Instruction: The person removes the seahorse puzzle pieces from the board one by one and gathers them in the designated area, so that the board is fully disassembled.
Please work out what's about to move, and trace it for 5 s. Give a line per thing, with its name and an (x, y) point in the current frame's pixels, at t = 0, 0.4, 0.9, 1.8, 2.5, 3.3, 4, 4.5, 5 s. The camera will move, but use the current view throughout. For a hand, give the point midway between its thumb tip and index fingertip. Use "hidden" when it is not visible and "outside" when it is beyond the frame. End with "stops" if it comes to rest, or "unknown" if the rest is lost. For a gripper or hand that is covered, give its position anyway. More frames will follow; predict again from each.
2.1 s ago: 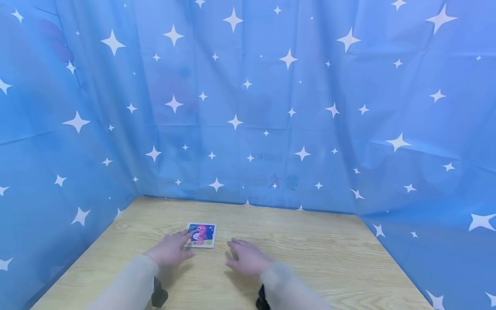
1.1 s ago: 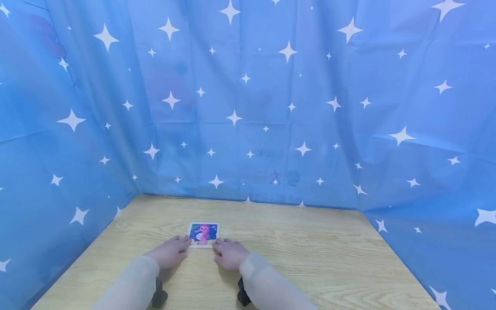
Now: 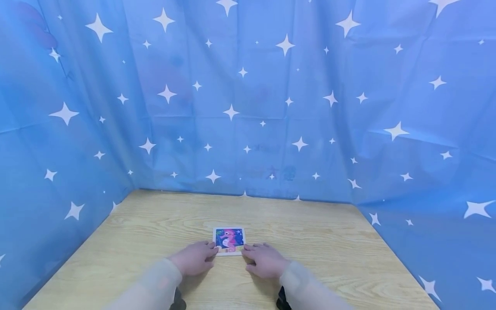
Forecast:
white seahorse puzzle board: (229, 241) (240, 247) (250, 252) stops
left hand: (222, 258) (234, 265) (244, 273) (258, 281) unknown
right hand: (249, 261) (261, 268) (271, 276) (271, 279) (249, 243) stops

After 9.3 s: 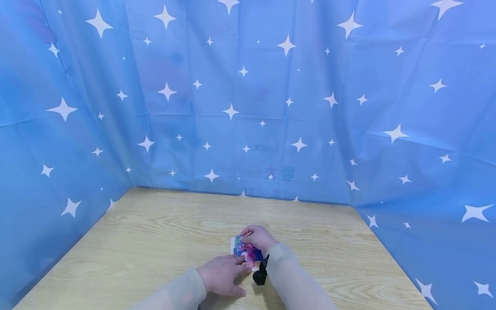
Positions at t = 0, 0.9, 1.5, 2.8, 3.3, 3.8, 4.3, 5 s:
blue-green corner puzzle piece: (239, 241) (266, 240) (283, 242) stops
right hand: (246, 238) (273, 237) (291, 239) (279, 235) (253, 240) (248, 246) stops

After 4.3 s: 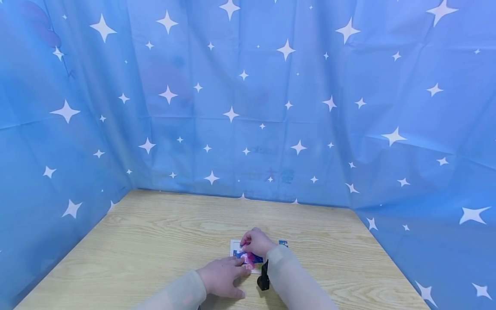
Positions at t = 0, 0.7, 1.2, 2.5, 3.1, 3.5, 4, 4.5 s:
pink seahorse head puzzle piece: (246, 246) (248, 246) (247, 246) (247, 246) (248, 246) (248, 246) (248, 243) (261, 235)
right hand: (248, 248) (251, 246) (254, 244) (254, 244) (255, 243) (255, 244) (256, 241) (269, 234)

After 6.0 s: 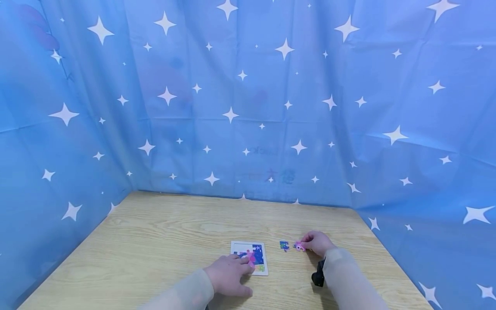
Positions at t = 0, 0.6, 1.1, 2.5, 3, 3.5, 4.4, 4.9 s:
left hand: (260, 283) (260, 283) (261, 283) (260, 282) (265, 273) stops
right hand: (309, 245) (309, 245) (296, 238) (260, 253) stops

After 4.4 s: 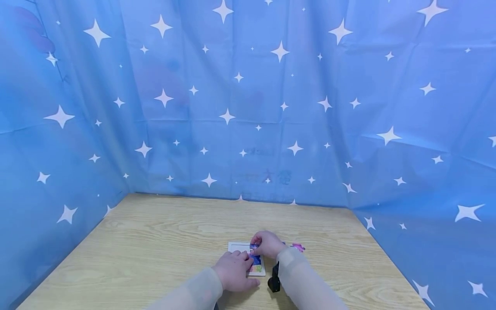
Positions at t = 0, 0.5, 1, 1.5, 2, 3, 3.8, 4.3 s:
dark blue corner puzzle piece: (254, 247) (255, 247) (254, 248) (254, 248) (270, 242) (313, 248) (313, 250) hidden
right hand: (257, 250) (258, 249) (260, 247) (260, 245) (277, 240) (321, 246) (320, 246) (299, 237)

